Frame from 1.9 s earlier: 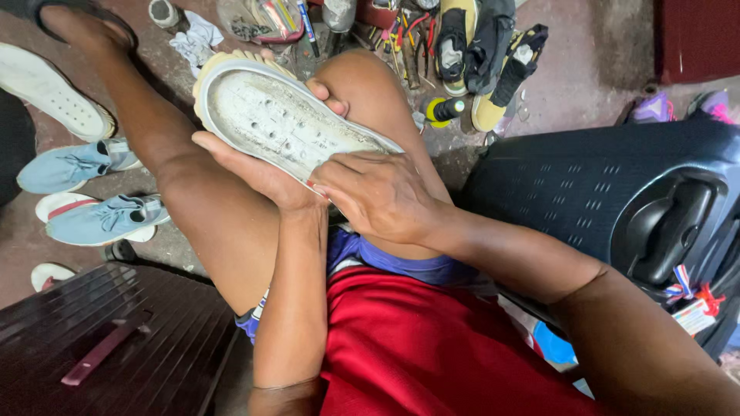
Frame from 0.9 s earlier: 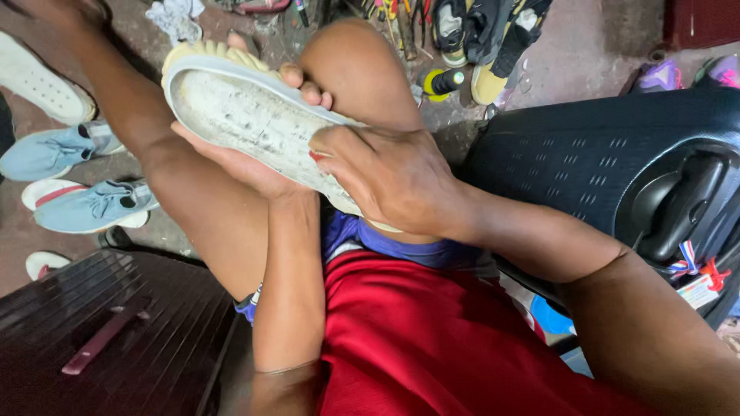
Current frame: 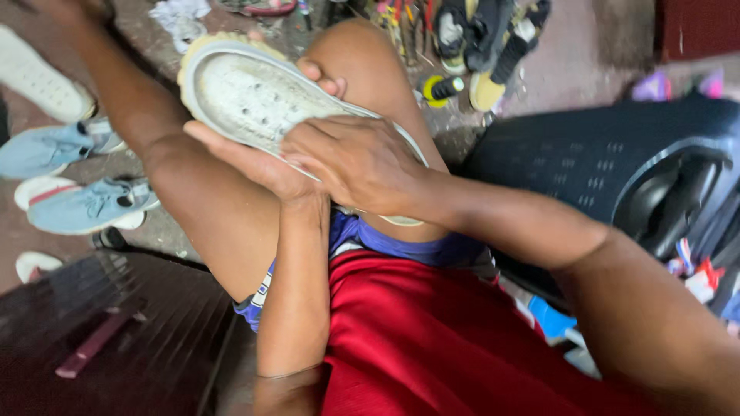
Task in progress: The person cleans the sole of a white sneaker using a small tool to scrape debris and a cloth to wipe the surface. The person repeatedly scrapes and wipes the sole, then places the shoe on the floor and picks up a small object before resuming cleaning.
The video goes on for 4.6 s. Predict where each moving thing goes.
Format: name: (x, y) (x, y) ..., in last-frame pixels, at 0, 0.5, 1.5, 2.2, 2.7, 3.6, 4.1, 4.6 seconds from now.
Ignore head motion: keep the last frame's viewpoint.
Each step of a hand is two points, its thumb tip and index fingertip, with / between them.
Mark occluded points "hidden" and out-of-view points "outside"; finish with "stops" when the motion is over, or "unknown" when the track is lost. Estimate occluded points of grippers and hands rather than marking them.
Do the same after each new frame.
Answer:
white shoe sole: (277, 116) (279, 128) (313, 112) (288, 59) outside outside outside outside
small folded red sandpaper: (286, 155) (321, 146) (417, 103) (397, 60) (375, 91) (376, 70) outside outside
left hand: (183, 129)/(255, 37) (157, 129)/(229, 40) (197, 243)/(199, 165) (271, 165)/(263, 96) (308, 42)/outside (318, 51)/outside (303, 58)/outside (306, 54)/outside
right hand: (300, 168)/(296, 152) (332, 160)/(323, 137) (412, 97)/(418, 89) (387, 63)/(395, 64) (367, 94)/(371, 79) (353, 15)/(352, 15) outside outside

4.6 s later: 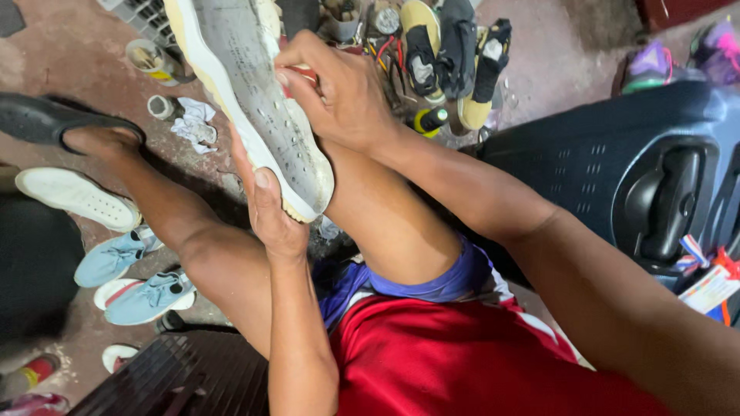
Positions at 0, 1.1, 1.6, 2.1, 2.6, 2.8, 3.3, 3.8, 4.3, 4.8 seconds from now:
small folded red sandpaper: (301, 74) hidden (292, 60) (309, 96) (325, 129) (308, 111) (322, 152) (327, 141) (325, 145) hidden
left hand: (258, 175)/(242, 119) (256, 172)/(237, 119) (274, 189)/(242, 130) (266, 181)/(240, 124) (264, 174)/(242, 123) (247, 172)/(236, 116) (265, 173)/(248, 116) (266, 173)/(237, 117) (263, 177)/(238, 121) (272, 180)/(237, 128)
right hand: (290, 94)/(296, 90) (297, 139)/(301, 131) (277, 73)/(284, 65) (285, 113)/(289, 106) (313, 146)/(314, 132) (313, 127)/(309, 104) (302, 135)/(303, 123) (320, 157)/(315, 150) (324, 157)/(320, 141) (313, 166)/(311, 156)

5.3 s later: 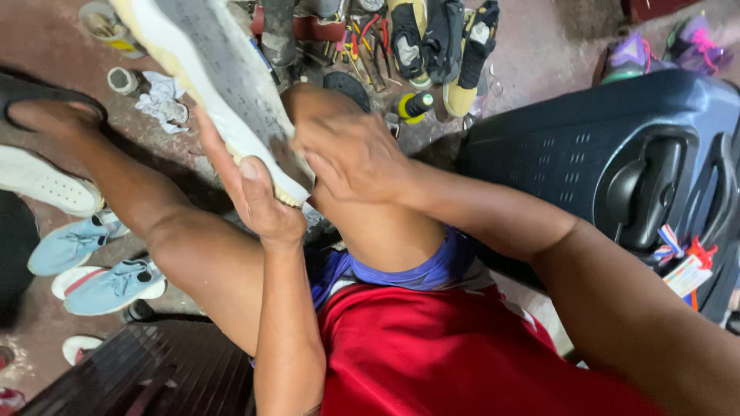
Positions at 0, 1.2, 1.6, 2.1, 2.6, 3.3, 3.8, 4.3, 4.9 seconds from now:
white shoe sole: (220, 75) (226, 81) (229, 84) (217, 89) (231, 96) (232, 91) (239, 91) (230, 91) (245, 90)
small folded red sandpaper: hidden hidden (327, 118) (296, 116) (296, 138) (308, 145) (321, 144) (289, 102) (319, 151)
left hand: (251, 167)/(209, 108) (246, 161)/(208, 102) (248, 162)/(208, 110) (234, 169)/(198, 111) (248, 165)/(212, 109) (252, 168)/(209, 110) (255, 167)/(211, 107) (244, 168)/(209, 106) (261, 165)/(221, 108)
right hand: (301, 149)/(294, 137) (300, 140)/(313, 133) (308, 117)/(316, 116) (295, 131)/(309, 128) (294, 129)/(302, 121) (301, 141)/(295, 132) (298, 138)/(296, 125) (294, 123)/(294, 111) (299, 149)/(295, 137)

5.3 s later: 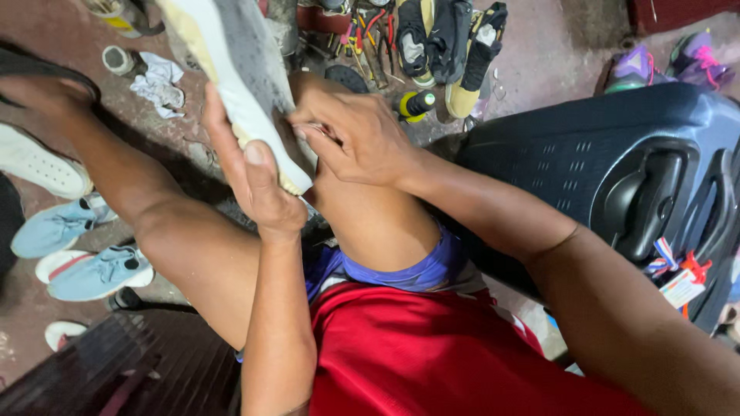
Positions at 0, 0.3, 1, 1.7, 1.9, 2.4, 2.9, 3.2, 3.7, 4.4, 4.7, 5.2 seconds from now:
white shoe sole: (237, 72) (224, 68) (216, 67) (200, 64) (224, 59) (127, 90) (142, 58) (131, 69) (130, 88) (132, 112) (157, 70) (195, 52)
small folded red sandpaper: (314, 128) (318, 137) (306, 107) (292, 89) (321, 139) (304, 107) (313, 118) (314, 114) (316, 108) (319, 100) (322, 129) (322, 130)
left hand: (256, 148)/(210, 82) (253, 151)/(205, 85) (237, 153)/(205, 87) (244, 160)/(204, 97) (257, 160)/(212, 98) (249, 151)/(218, 85) (261, 137)/(214, 84) (263, 148)/(214, 99) (267, 157)/(218, 93) (278, 167)/(228, 104) (270, 152)/(231, 94) (268, 121)/(244, 78)
right hand: (297, 125)/(295, 112) (299, 127)/(291, 109) (292, 116)/(292, 102) (296, 115)/(293, 97) (303, 144)/(301, 131) (298, 111)/(298, 95) (304, 113)/(303, 102) (306, 125)/(297, 109) (314, 125)/(308, 114) (317, 107)/(312, 93) (309, 120)/(305, 107) (308, 109)/(302, 97)

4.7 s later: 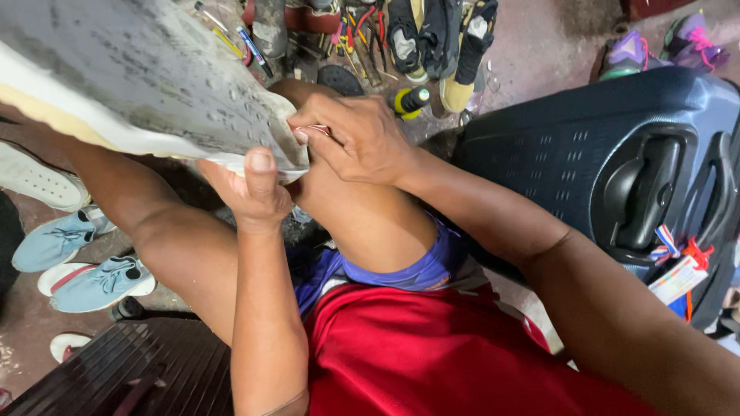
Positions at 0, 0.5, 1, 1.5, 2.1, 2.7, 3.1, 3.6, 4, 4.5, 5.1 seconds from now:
white shoe sole: (145, 79) (182, 59) (149, 72) (116, 124) (130, 189) (130, 108) (176, 72) (137, 79) (140, 82) (141, 89) (137, 92)
small folded red sandpaper: (312, 132) (313, 133) (314, 134) (314, 136) (309, 121) (318, 120) (302, 126) (303, 116) (304, 108) (314, 126) (311, 134)
left hand: (261, 156)/(221, 100) (257, 126)/(233, 83) (236, 137)/(208, 83) (250, 199)/(209, 99) (282, 224)/(223, 112) (278, 194)/(277, 118) (269, 181)/(225, 90) (249, 176)/(216, 90) (239, 176)/(198, 93) (250, 185)/(201, 96) (256, 185)/(207, 96)
right hand: (299, 124)/(294, 111) (297, 112)/(291, 101) (290, 119)/(287, 104) (302, 135)/(297, 126) (309, 136)/(297, 120) (311, 128)/(308, 112) (308, 128)/(296, 111) (299, 126)/(293, 111) (304, 121)/(300, 105) (302, 122)/(296, 107) (301, 124)/(297, 111)

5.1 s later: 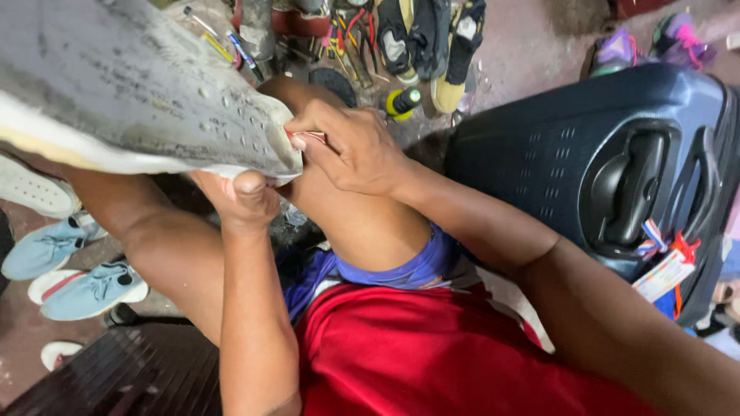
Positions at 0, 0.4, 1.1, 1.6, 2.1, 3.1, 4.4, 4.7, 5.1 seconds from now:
white shoe sole: (129, 92) (175, 67) (226, 68) (186, 63) (139, 193) (284, 274) (331, 281) (320, 278) (290, 305)
small folded red sandpaper: (305, 136) (301, 125) (302, 129) (289, 91) (302, 115) (322, 154) (347, 188) (345, 187) (298, 225)
left hand: (250, 187)/(201, 98) (243, 159)/(214, 80) (238, 127)/(232, 58) (235, 144)/(233, 85) (303, 203)/(256, 110) (284, 175)/(251, 169) (290, 227)/(264, 199) (270, 239)/(262, 164) (187, 263)/(207, 194)
right hand: (296, 126)/(292, 113) (292, 121)/(286, 104) (300, 118)/(292, 100) (290, 117)/(282, 101) (312, 135)/(300, 122) (311, 159)/(310, 149) (335, 193)/(336, 184) (328, 189)/(331, 180) (291, 234)/(293, 222)

